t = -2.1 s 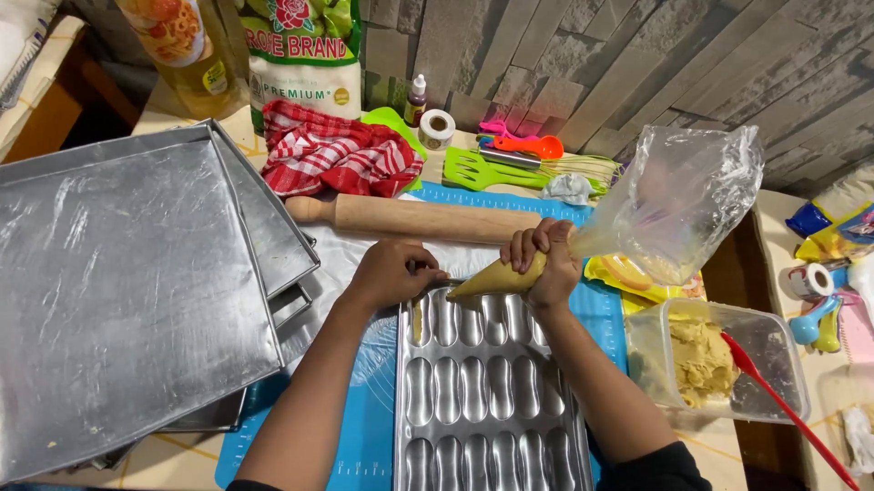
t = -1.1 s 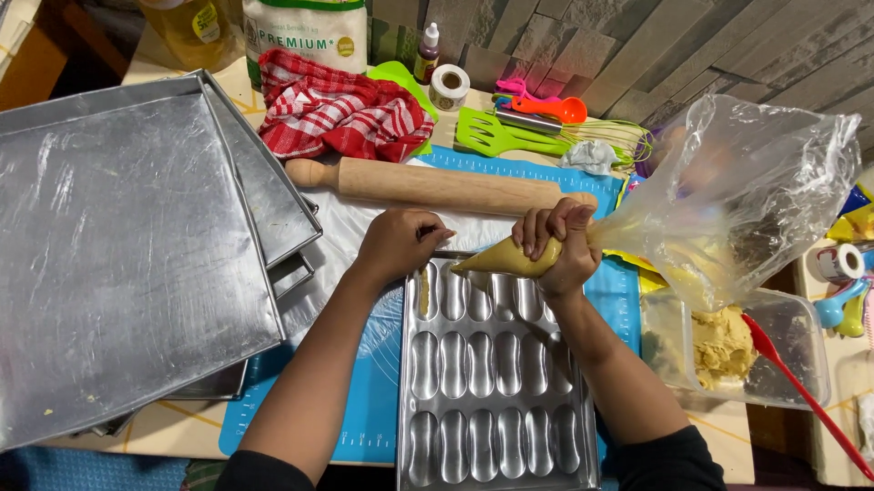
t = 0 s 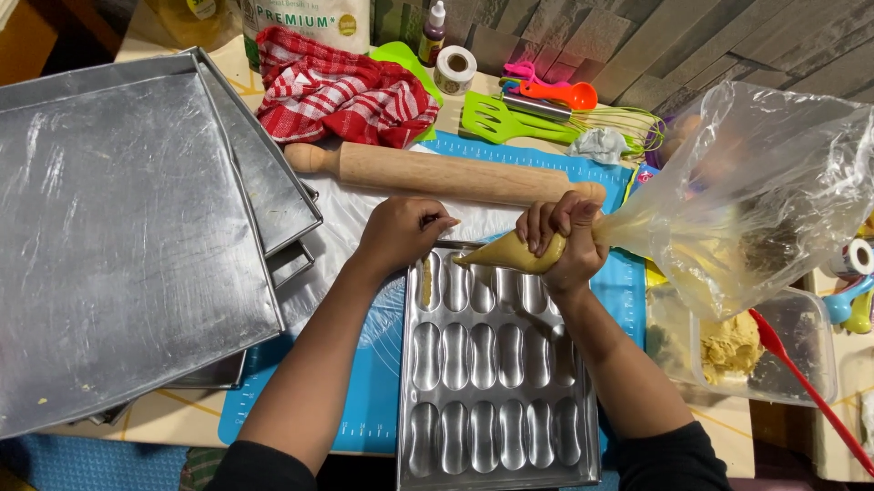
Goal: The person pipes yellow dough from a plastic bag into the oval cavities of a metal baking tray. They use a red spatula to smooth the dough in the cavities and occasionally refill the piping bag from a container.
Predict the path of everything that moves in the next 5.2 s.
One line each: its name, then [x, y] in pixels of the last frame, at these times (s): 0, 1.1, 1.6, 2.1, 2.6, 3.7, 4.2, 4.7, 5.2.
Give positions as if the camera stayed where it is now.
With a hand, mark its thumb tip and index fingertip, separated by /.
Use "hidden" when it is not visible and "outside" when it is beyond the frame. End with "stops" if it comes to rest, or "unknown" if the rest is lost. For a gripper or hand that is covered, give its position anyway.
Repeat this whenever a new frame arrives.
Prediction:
clear plastic piping bag of yellow dough: [527, 255] [520, 264] [530, 258] [524, 263] [520, 268] [518, 272] [516, 274] stops
right hand: [598, 200]/[563, 234] [587, 205]/[555, 244] [613, 206]/[572, 240] [600, 212]/[563, 246] [590, 212]/[555, 250] [579, 210]/[548, 250] [578, 211]/[547, 252] stops

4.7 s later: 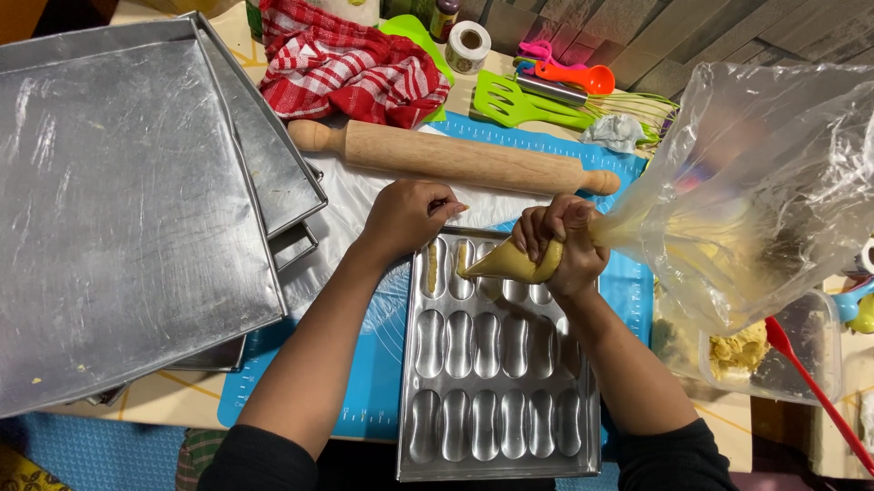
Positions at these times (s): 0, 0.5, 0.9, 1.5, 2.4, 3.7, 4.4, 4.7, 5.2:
right hand: [592, 199]/[558, 240] [589, 200]/[556, 241] [586, 199]/[555, 241] [580, 200]/[551, 242] [579, 203]/[549, 245] [563, 200]/[539, 243] [601, 170]/[574, 215] [588, 177]/[560, 223] [582, 195]/[545, 233]

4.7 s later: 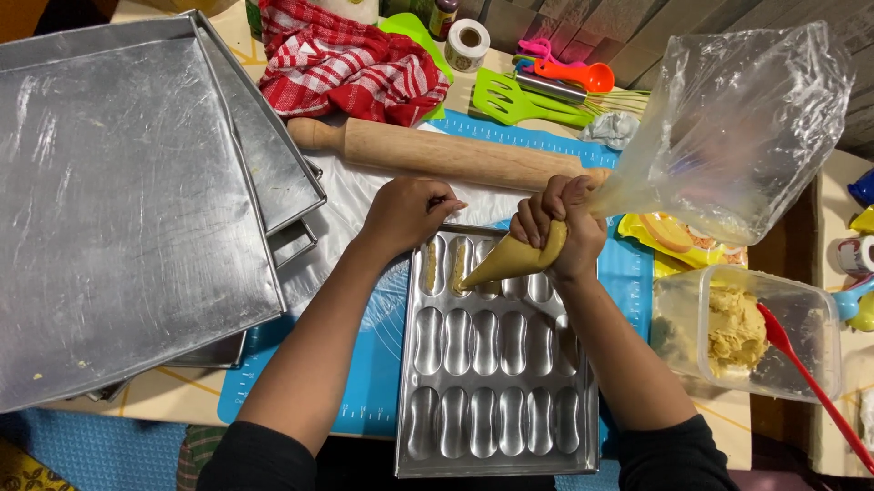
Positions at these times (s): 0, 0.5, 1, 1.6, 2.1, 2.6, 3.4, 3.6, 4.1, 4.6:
right hand: [585, 173]/[558, 220] [580, 192]/[543, 230] [593, 179]/[559, 224] [604, 185]/[567, 228] [596, 187]/[560, 231] [591, 190]/[557, 233] [584, 196]/[549, 239] [602, 190]/[563, 231] [598, 189]/[560, 231] [589, 198]/[550, 240]

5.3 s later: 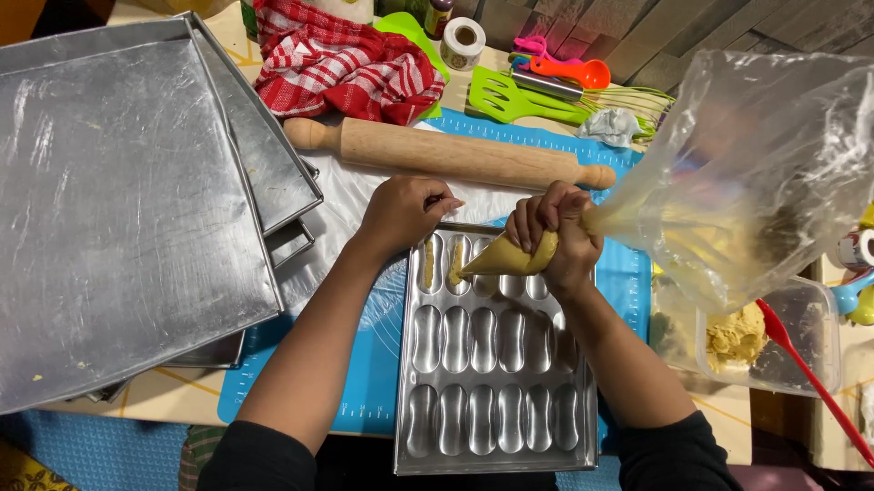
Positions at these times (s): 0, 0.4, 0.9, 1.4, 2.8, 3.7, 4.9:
clear plastic piping bag of yellow dough: [522, 258] [523, 258] [517, 267] [510, 274] [564, 241] [613, 348] [575, 446]
left hand: [454, 204]/[451, 210] [454, 204]/[450, 210] [454, 204]/[450, 210] [454, 203]/[450, 210] [454, 205]/[450, 209] [512, 347]/[520, 367] outside
right hand: [592, 191]/[553, 230] [592, 192]/[553, 232] [586, 205]/[544, 244] [576, 215]/[534, 248] [672, 176]/[617, 209] [775, 328]/[678, 332] [629, 466]/[526, 403]

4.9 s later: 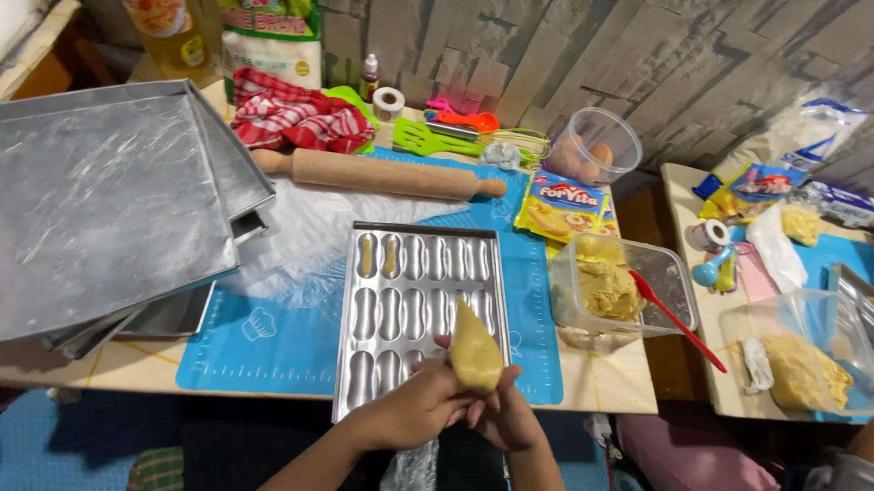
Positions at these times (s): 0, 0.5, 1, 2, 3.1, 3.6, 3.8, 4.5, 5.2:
clear plastic piping bag of yellow dough: [475, 357] [437, 332] [431, 356] stops
long red spatula: [676, 321] [676, 321] [670, 303] [419, 247] [412, 250] [404, 245] [406, 245] [408, 254] [417, 257]
left hand: [481, 403]/[490, 413] [426, 363]/[432, 332] [383, 330]/[399, 307] [358, 199]/[363, 200] stops
right hand: [518, 370]/[447, 350] [551, 314]/[548, 290] [687, 314]/[669, 315] [418, 247]/[404, 245] [417, 244]/[420, 252] [410, 239]/[412, 245] [414, 240]/[416, 246] [413, 252]/[406, 252] [419, 252]/[421, 257]

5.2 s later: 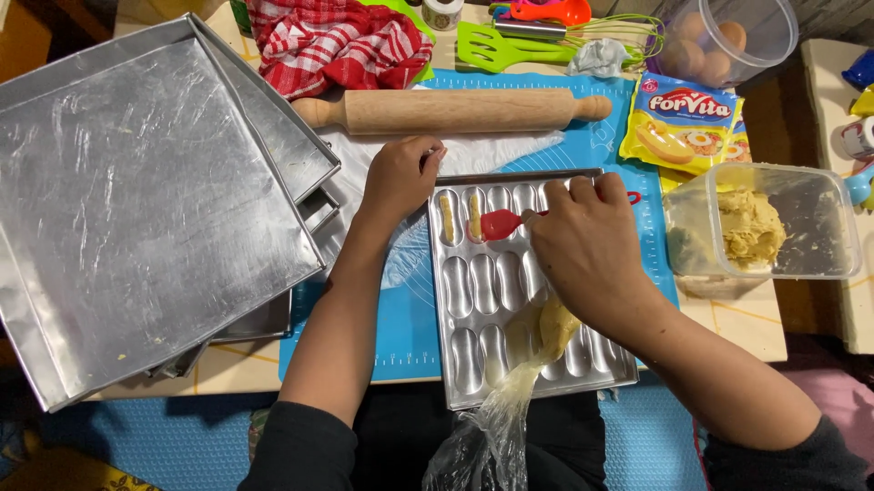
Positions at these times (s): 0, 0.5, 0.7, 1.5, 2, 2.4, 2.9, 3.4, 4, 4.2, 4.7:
long red spatula: [527, 218] [520, 196] [517, 198] [513, 189] [510, 208] [497, 215] [495, 221] [485, 217] [488, 221] [489, 224] [507, 204]
right hand: [537, 216]/[542, 223] [538, 196]/[541, 204] [541, 194]/[540, 203] [543, 184]/[539, 194] [549, 202]/[546, 209] [542, 207]/[535, 213] [547, 214]/[534, 218] [533, 211]/[523, 217] [537, 214]/[526, 221] [533, 220]/[525, 226] [541, 208]/[533, 213]

